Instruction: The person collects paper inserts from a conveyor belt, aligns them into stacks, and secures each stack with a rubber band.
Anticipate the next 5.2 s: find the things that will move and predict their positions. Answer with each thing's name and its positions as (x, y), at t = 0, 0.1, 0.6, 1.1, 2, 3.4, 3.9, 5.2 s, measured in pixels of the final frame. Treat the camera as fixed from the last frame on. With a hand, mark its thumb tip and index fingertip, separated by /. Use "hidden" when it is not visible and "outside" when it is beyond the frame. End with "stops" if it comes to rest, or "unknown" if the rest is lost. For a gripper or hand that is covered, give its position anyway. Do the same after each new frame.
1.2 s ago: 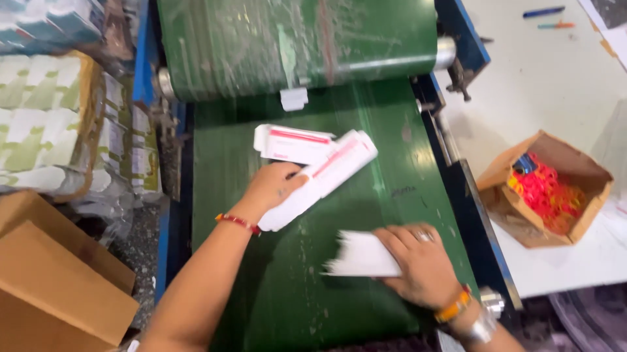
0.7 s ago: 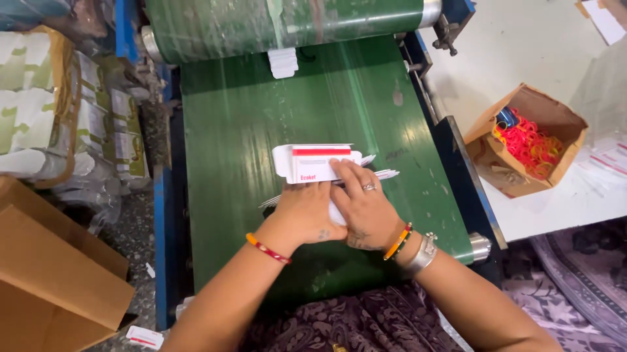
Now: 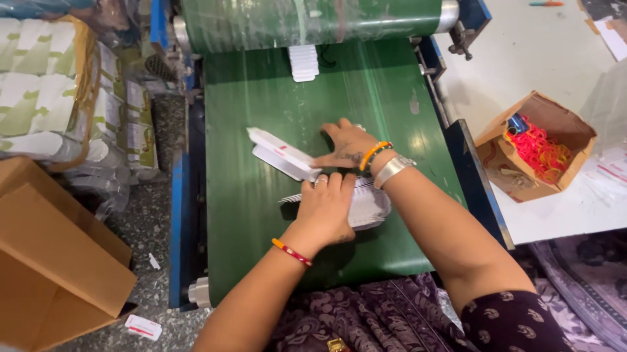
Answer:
stack of white paper inserts: (351, 203) (350, 206) (351, 206) (360, 192) (330, 191) (345, 196) (347, 202) (352, 218)
red-striped white paper inserts: (282, 154) (273, 152) (248, 172) (404, 107) (364, 126) (351, 145) (358, 159) (363, 181)
left hand: (346, 230)/(348, 176) (345, 227)/(349, 180) (348, 229)/(358, 187) (350, 211)/(363, 165) (319, 227)/(296, 158) (332, 217)/(336, 177) (332, 223)/(339, 178) (336, 238)/(352, 176)
right hand: (316, 168)/(323, 126) (303, 175)/(297, 123) (252, 157)/(232, 152) (403, 137)/(419, 103) (352, 215)/(338, 161) (357, 159)/(356, 149) (354, 161)/(362, 145) (378, 209)/(366, 152)

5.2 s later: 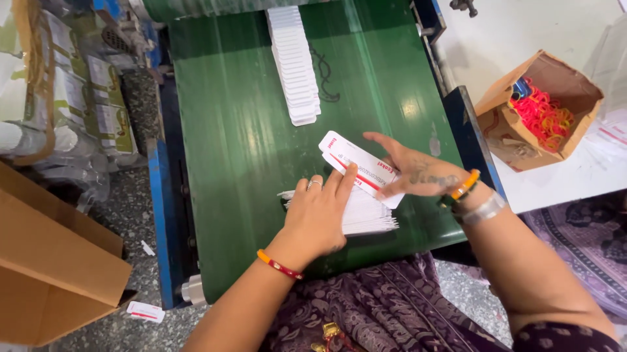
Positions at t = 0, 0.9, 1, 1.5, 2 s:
stack of white paper inserts: (351, 210) (350, 221) (352, 221) (351, 228) (347, 207)
red-striped white paper inserts: (361, 169) (382, 125) (364, 152) (332, 188) hidden
left hand: (334, 232)/(348, 164) (334, 245)/(359, 185) (335, 245)/(359, 184) (336, 255)/(359, 192) (336, 237)/(347, 171)
right hand: (378, 200)/(363, 136) (412, 97)/(416, 68) (394, 133)/(389, 122) (372, 183)/(367, 181) (379, 201)/(366, 176)

